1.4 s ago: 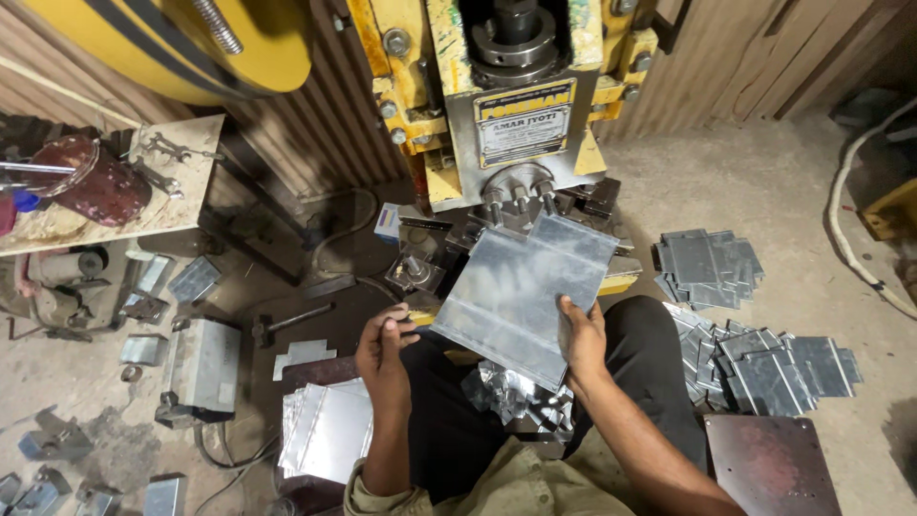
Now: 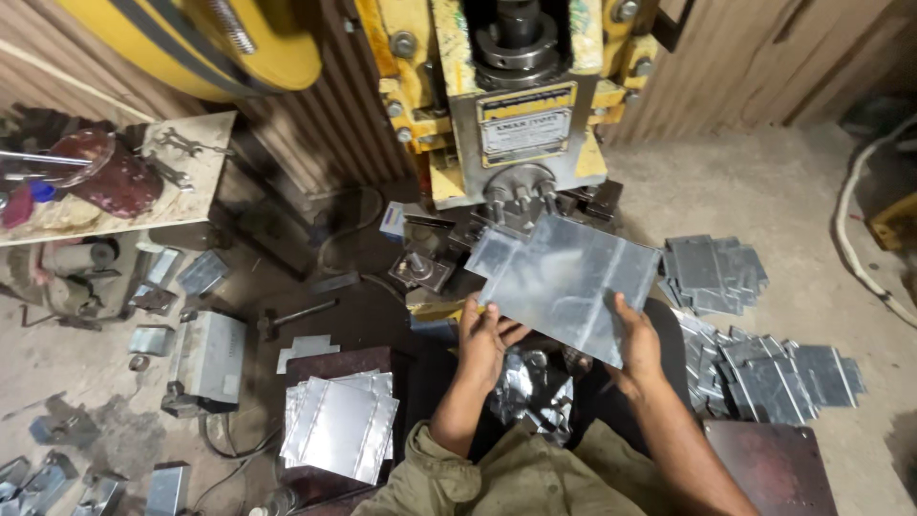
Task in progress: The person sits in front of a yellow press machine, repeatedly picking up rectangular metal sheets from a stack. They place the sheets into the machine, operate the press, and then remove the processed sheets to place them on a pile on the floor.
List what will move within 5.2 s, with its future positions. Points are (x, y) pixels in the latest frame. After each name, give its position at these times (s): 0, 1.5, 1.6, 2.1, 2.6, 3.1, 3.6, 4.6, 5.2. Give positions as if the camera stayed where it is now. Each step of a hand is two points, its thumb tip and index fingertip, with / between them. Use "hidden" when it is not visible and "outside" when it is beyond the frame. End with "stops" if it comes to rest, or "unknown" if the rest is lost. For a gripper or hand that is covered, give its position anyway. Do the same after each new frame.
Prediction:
galvanized metal sheet: (565, 287) (542, 336) (546, 338) (532, 299) (538, 282) (557, 322) (561, 276) (558, 285) (773, 226)
left hand: (491, 302)/(496, 293) (467, 367)/(471, 343) (468, 372)/(473, 347) (473, 345)/(470, 318) (475, 326)/(477, 297) (475, 293)/(484, 297) (493, 295)/(505, 294) (493, 299)/(497, 297) (413, 362)/(419, 358)
right hand: (621, 298)/(605, 299) (668, 325)/(603, 319) (645, 344)/(591, 332) (566, 307)/(568, 295) (569, 290)/(569, 278) (611, 287)/(604, 293) (618, 294)/(615, 288) (615, 317)/(602, 311) (785, 290)/(768, 281)

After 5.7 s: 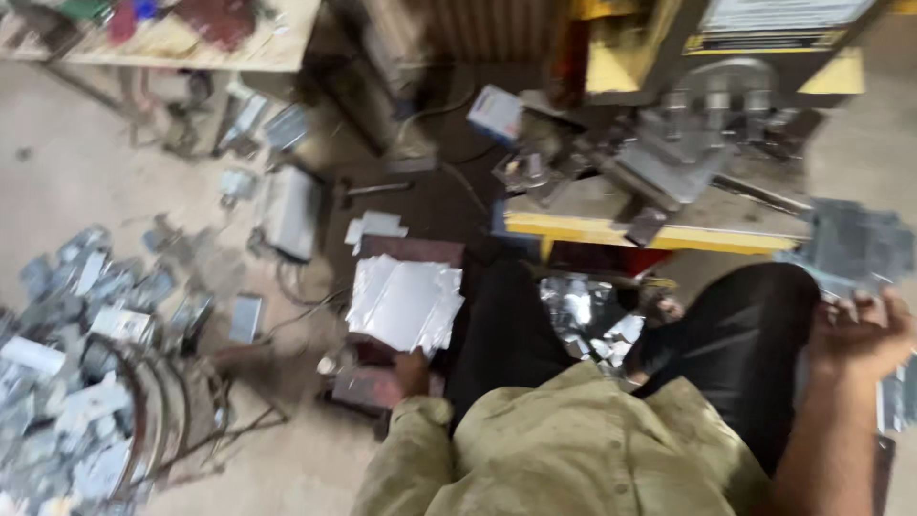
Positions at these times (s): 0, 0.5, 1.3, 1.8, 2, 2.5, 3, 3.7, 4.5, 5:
galvanized metal sheet: (407, 304) (386, 298) (655, 287) (647, 234) (655, 236) (647, 291) (700, 252) (708, 232) (644, 281) (655, 237)
left hand: (392, 331)/(392, 333) (394, 308)/(393, 307) (547, 251)/(549, 235) (456, 245)/(466, 232) (468, 248)/(478, 235) (502, 244)/(528, 241) (595, 257)/(602, 245) (607, 232)/(611, 242) (529, 288)/(543, 271) (563, 273)/(580, 250)
right hand: (886, 295)/(875, 285) (695, 294)/(686, 285) (660, 343)/(676, 314) (664, 270)/(676, 251) (669, 271)/(681, 251) (690, 321)/(695, 283) (774, 299)/(760, 271) (774, 259)/(769, 241) (798, 273)/(715, 250) (694, 253)/(702, 232)

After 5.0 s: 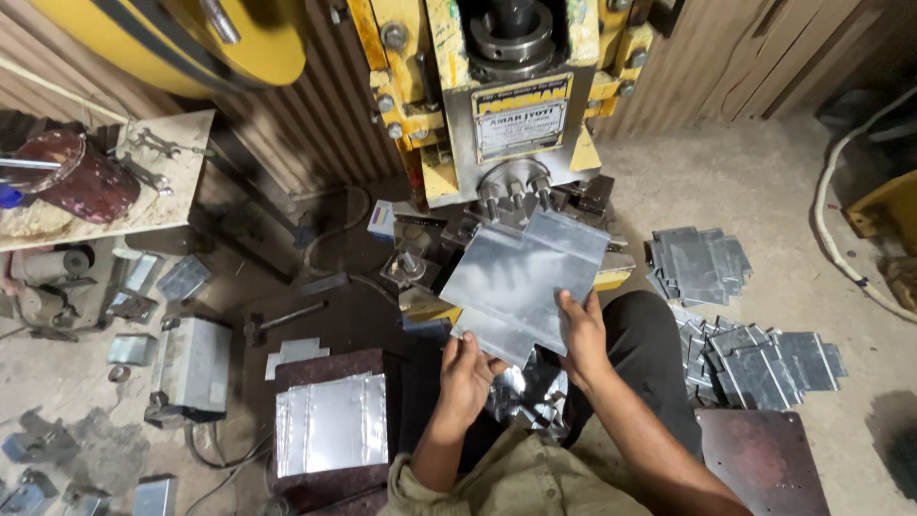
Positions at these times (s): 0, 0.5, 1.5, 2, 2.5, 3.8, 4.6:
galvanized metal sheet: (524, 287) (530, 280) (548, 276) (553, 273) (630, 309) (678, 281) (678, 281)
galvanized metal sheet: (334, 424) (334, 424) (334, 424) (334, 424) (334, 424) (343, 392) (513, 322)
left hand: (468, 337)/(479, 313) (437, 326)/(467, 344) (471, 300)/(485, 289) (474, 292)/(488, 282) (389, 355)/(374, 345) (344, 401)/(332, 383) (456, 390)/(437, 358)
right hand: (564, 291)/(569, 273) (566, 293)/(570, 274) (615, 284)/(605, 275) (617, 281)/(607, 273) (688, 348)/(682, 329) (711, 313)/(697, 306) (544, 374)/(558, 348)

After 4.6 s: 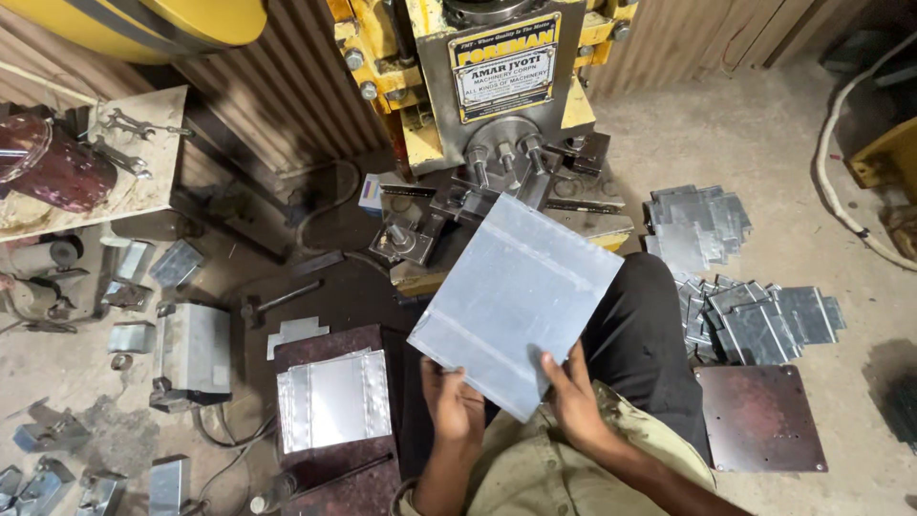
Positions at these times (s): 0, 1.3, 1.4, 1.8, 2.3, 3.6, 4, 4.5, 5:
galvanized metal sheet: (516, 304) (521, 262) (521, 269) (573, 273) (570, 289) (558, 251) (560, 280) (527, 267) (528, 248)
left hand: (462, 374)/(441, 343) (372, 329)/(369, 313) (374, 314)/(375, 298) (488, 278)/(482, 267) (496, 311)/(495, 283) (477, 269)/(493, 269) (466, 290)/(475, 282) (481, 328)/(482, 305) (478, 303)/(480, 289)
right hand: (550, 356)/(563, 329) (559, 271)/(562, 252) (563, 276)/(565, 255) (658, 221)/(607, 237) (637, 309)/(620, 298) (609, 274)/(607, 262) (646, 255)/(618, 254) (561, 293)/(557, 281) (555, 265)/(551, 258)

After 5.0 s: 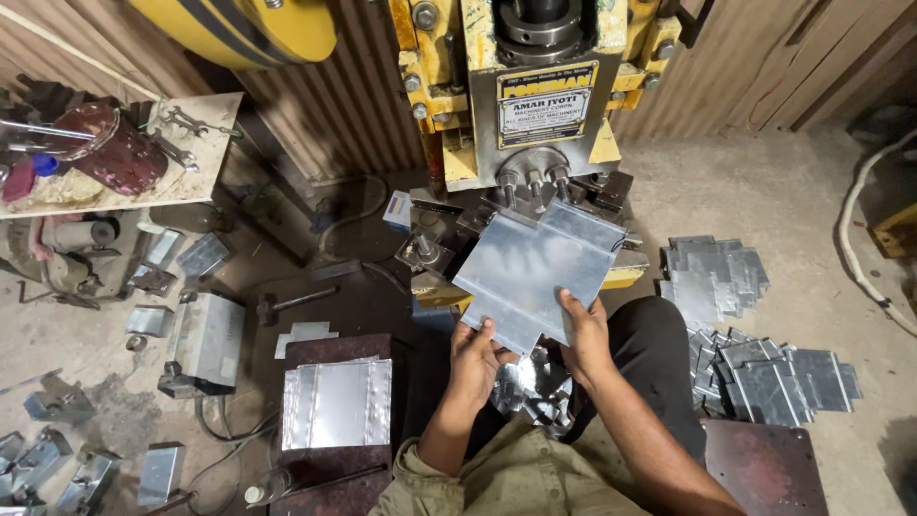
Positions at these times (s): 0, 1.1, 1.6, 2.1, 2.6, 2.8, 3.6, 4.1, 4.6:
galvanized metal sheet: (539, 272) (553, 269) (561, 267) (572, 309) (764, 232) (714, 267) stops
left hand: (487, 319)/(490, 306) (494, 290)/(497, 274) (498, 281)/(505, 274) (464, 318)/(497, 314) (370, 377)/(340, 387) (369, 396)/(365, 401) (352, 407)/(365, 421) (357, 409)/(367, 422) (393, 393)/(371, 382)
right hand: (564, 290)/(561, 283) (632, 294)/(608, 290) (632, 285)/(615, 279) (665, 341)/(663, 339) (736, 291)/(721, 299) (700, 334)/(685, 329) (689, 324)/(686, 309) (556, 345)/(549, 338) (503, 381)/(494, 376)

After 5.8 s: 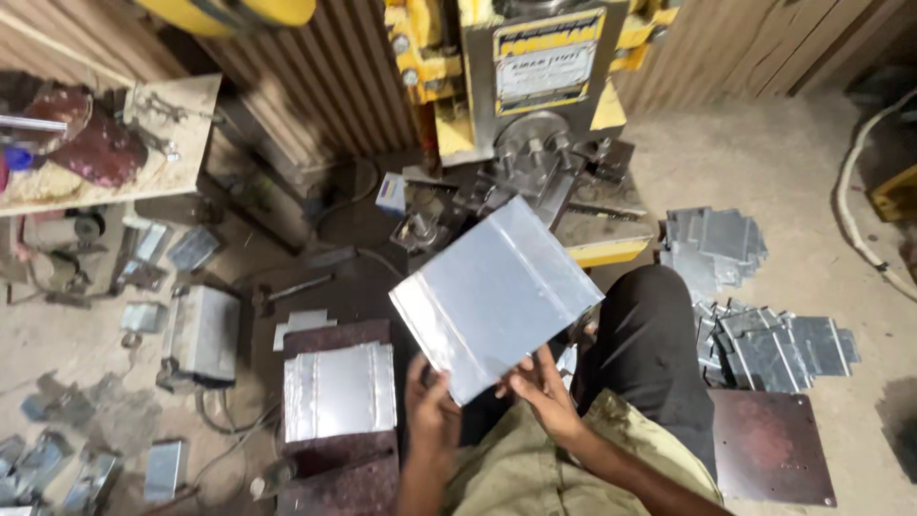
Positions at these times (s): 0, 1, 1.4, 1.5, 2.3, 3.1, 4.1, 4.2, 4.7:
galvanized metal sheet: (496, 298) (531, 253) (531, 253) (532, 253) (569, 290) (571, 241) (561, 275) (564, 276) (534, 253)
left hand: (442, 377)/(431, 350) (478, 338)/(481, 350) (439, 324)/(453, 334) (432, 324)/(448, 334) (489, 282)/(492, 271) (493, 260)/(506, 274) (447, 266)/(473, 264) (466, 278)/(477, 269) (478, 303)/(491, 295)
right hand: (514, 376)/(523, 330) (562, 285)/(558, 273) (562, 282)/(560, 271) (562, 282)/(559, 271) (679, 270)/(626, 266) (624, 269)/(610, 259) (642, 264)/(619, 260) (660, 248)/(621, 248) (572, 276)/(574, 256)

